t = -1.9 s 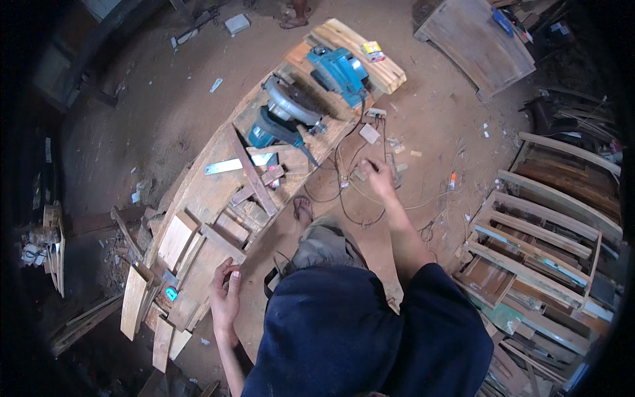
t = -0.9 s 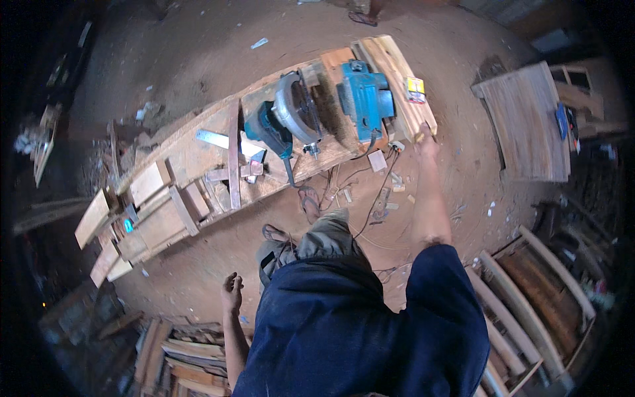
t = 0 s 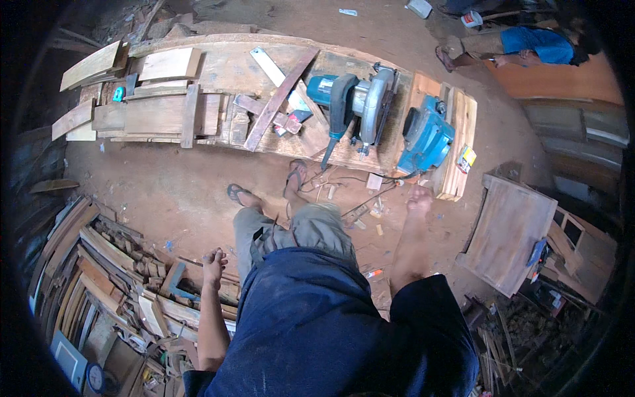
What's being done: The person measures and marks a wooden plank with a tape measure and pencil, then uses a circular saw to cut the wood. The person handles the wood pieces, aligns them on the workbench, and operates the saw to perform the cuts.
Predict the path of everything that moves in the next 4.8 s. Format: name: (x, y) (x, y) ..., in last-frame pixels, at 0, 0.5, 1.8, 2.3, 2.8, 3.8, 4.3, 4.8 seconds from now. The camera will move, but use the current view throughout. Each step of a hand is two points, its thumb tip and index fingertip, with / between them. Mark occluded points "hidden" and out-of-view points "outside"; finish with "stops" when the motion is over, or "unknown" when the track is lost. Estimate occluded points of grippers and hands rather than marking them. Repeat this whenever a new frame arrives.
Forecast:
small yellow and red packet: (465, 159) (465, 159) (465, 159) hidden hidden (277, 355) (259, 340) hidden
left hand: (220, 251)/(221, 249) (214, 249)/(215, 248) (227, 252)/(228, 249) (286, 292)/(286, 290) (322, 310)/(325, 307) (279, 358)/(278, 358) (260, 346)/(259, 343) (262, 333)/(265, 327)
right hand: (428, 187)/(423, 186) (416, 184)/(414, 186) (475, 111)/(486, 110) (350, 150)/(358, 142) (295, 176)/(298, 166) (266, 272)/(269, 260) (312, 264)/(320, 252) (332, 227)/(340, 217)

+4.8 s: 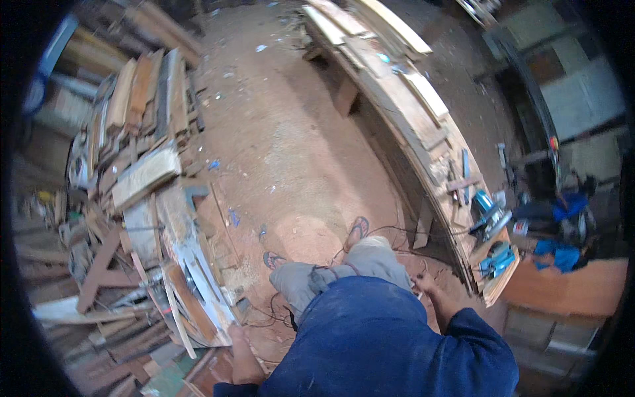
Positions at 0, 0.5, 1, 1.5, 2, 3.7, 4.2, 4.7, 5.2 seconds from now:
tan wooden plank: (395, 24) (395, 24) (395, 24) (395, 24) (395, 24) (381, 31) (352, 38) (354, 33) (354, 33)
pale white wooden plank: hidden hidden hidden hidden hidden hidden (385, 28) (387, 30) (419, 38)
left hand: (232, 320)/(238, 318) (289, 225)/(284, 224) (307, 193)/(298, 196) (312, 206)/(309, 203) (309, 230)/(301, 228) (376, 26)/(398, 23) (350, 26)/(374, 29) (378, 31)/(398, 26) (405, 23)/(413, 28)
right hand: (411, 280)/(415, 280) (435, 284)/(432, 285) (486, 304)/(476, 305) (464, 295)/(462, 291) (469, 286)/(460, 283) (406, 204)/(401, 209) (392, 189)/(386, 194) (396, 181)/(390, 186) (413, 108)/(412, 114)

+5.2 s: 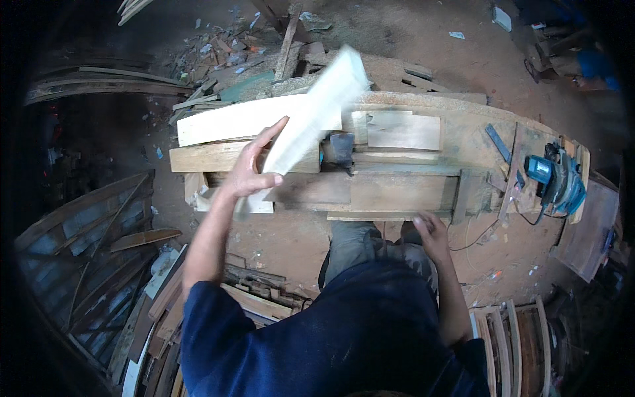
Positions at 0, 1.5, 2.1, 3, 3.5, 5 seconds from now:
pale white wooden plank: (306, 124) (366, 193) (382, 194) (413, 193) (415, 192) (435, 192)
left hand: (278, 183)/(277, 124) (281, 183)/(281, 184) (320, 205)/(310, 196) (379, 211)/(344, 184) (380, 214)/(346, 183) (412, 215)/(408, 175)
right hand: (416, 222)/(418, 212) (431, 193)/(436, 183) (427, 204)/(430, 194) (469, 192)/(477, 186) (473, 189)/(473, 189) (471, 208)/(487, 176)

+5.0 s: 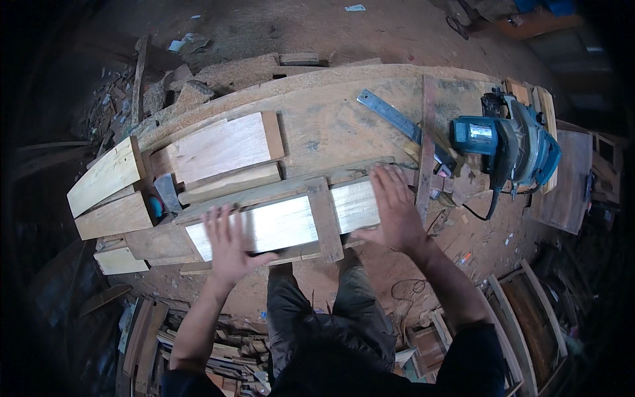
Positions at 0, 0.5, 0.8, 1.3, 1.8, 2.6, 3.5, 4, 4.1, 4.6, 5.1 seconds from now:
pale white wooden plank: (290, 220) (276, 222) (274, 222) (286, 218) (287, 217) (285, 222) (284, 224) (287, 222) stops
left hand: (272, 255)/(235, 210) (281, 245)/(264, 194) (285, 245)/(267, 194) (302, 241)/(297, 193) (302, 239)/(292, 192) (199, 240)/(198, 239) (202, 240)/(194, 239) (202, 239)/(194, 238) (201, 237)/(194, 238) (202, 238)/(192, 237) (306, 248)/(286, 199)
right hand: (358, 229)/(375, 173) (361, 229)/(346, 175) (362, 223)/(359, 171) (419, 366)/(425, 340) (437, 365)/(458, 336) (369, 196)/(368, 190) (372, 195)/(368, 191) (382, 168)/(373, 182) (384, 173)/(374, 191) (370, 207)/(370, 198) (424, 199)/(443, 184)

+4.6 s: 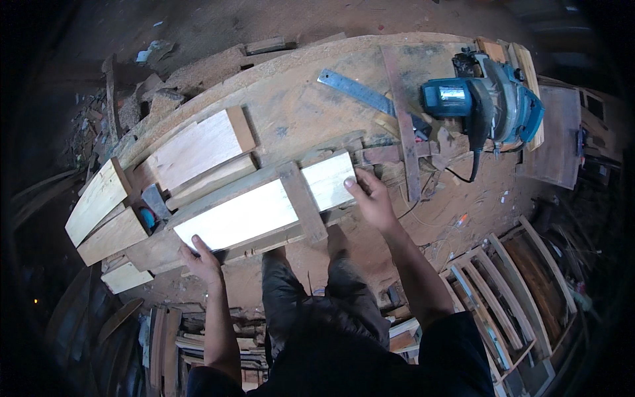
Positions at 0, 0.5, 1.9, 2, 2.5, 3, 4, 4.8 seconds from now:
cross-shaped reddish wooden guide: (405, 126) (407, 119) (181, 155) stops
teal circular saw: (473, 101) (473, 101) (476, 100) (473, 102) (482, 112) (402, 238) (372, 240) (369, 233)
left hand: (196, 238)/(186, 238) (291, 231)/(265, 187) (286, 227)/(267, 187) (285, 226)/(267, 185) (280, 221)/(262, 178) stops
right hand: (348, 183)/(348, 174) (404, 168)/(421, 151) (443, 109)/(475, 90) (461, 116)/(489, 100) (489, 139)/(494, 129) (431, 277)/(433, 259) (397, 270)/(401, 260) (395, 262)/(397, 254)

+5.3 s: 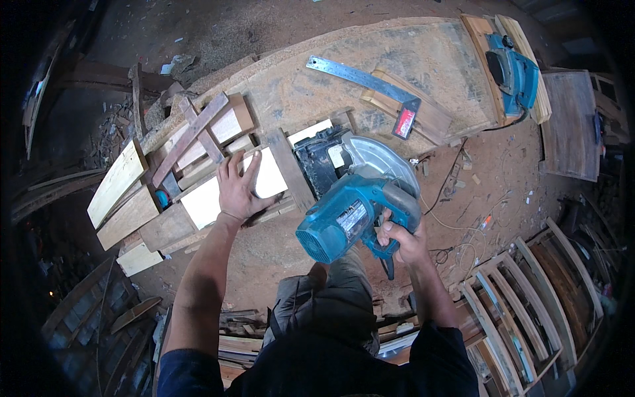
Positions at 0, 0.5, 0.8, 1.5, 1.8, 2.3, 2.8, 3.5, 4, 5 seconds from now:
pale white wooden plank: (260, 175) (259, 177) (259, 176) (259, 178) (257, 178) (256, 180) (257, 182) (263, 183) (257, 183) (243, 189)
teal circular saw: (358, 198) (354, 190) (352, 185) (346, 169) (343, 161) (336, 146) (362, 125) (436, 69) stops
small pale wood offcut: hidden hidden hidden hidden hidden hidden hidden (336, 132) (450, 165) hidden
left hand: (275, 195)/(258, 153) (274, 197)/(259, 153) (275, 197)/(258, 154) (277, 198)/(260, 155) (279, 198)/(260, 156) (280, 200)/(262, 157) (280, 200)/(261, 160) (281, 202)/(263, 164) (244, 201)/(210, 184) (199, 213)/(188, 212)
right hand: (384, 225)/(386, 215) (382, 215)/(383, 206) (381, 209)/(382, 199) (378, 193)/(377, 184) (376, 185)/(375, 176) (372, 165)/(368, 151) (402, 156)/(399, 135) (381, 113)/(396, 97) (447, 174)/(448, 171) (292, 177)/(326, 149)

